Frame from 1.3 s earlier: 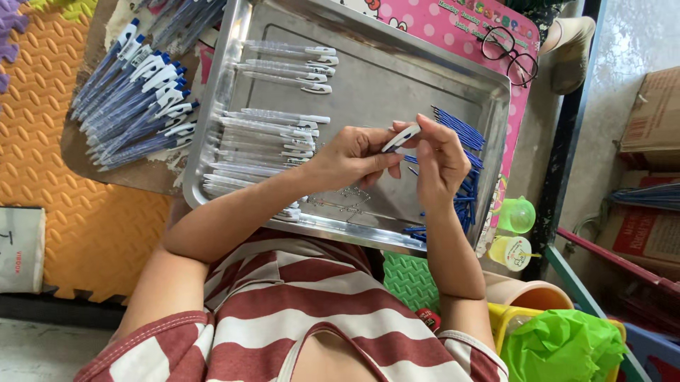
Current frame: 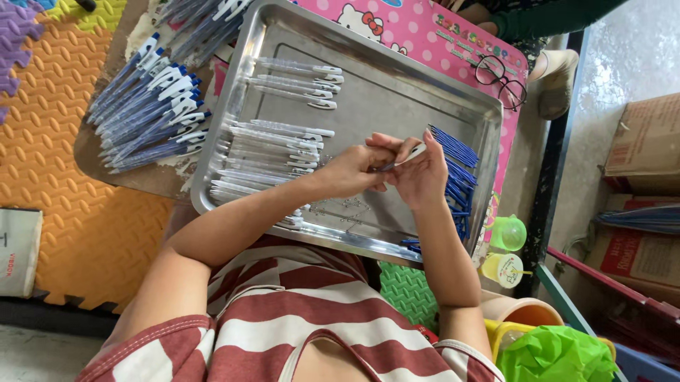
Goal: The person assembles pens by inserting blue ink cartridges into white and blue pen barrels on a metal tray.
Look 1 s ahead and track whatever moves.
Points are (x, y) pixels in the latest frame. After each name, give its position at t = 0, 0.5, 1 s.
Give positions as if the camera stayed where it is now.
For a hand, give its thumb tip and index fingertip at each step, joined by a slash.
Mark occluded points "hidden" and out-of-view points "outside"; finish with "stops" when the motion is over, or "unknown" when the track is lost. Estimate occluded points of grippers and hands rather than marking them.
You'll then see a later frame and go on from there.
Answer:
white and blue pen: (397, 161) (402, 155) (183, 82)
left hand: (390, 178)/(399, 174) (395, 170)/(407, 159) (232, 98)/(237, 72)
right hand: (432, 133)/(401, 164) (394, 153)/(399, 128) (430, 138)/(415, 111)

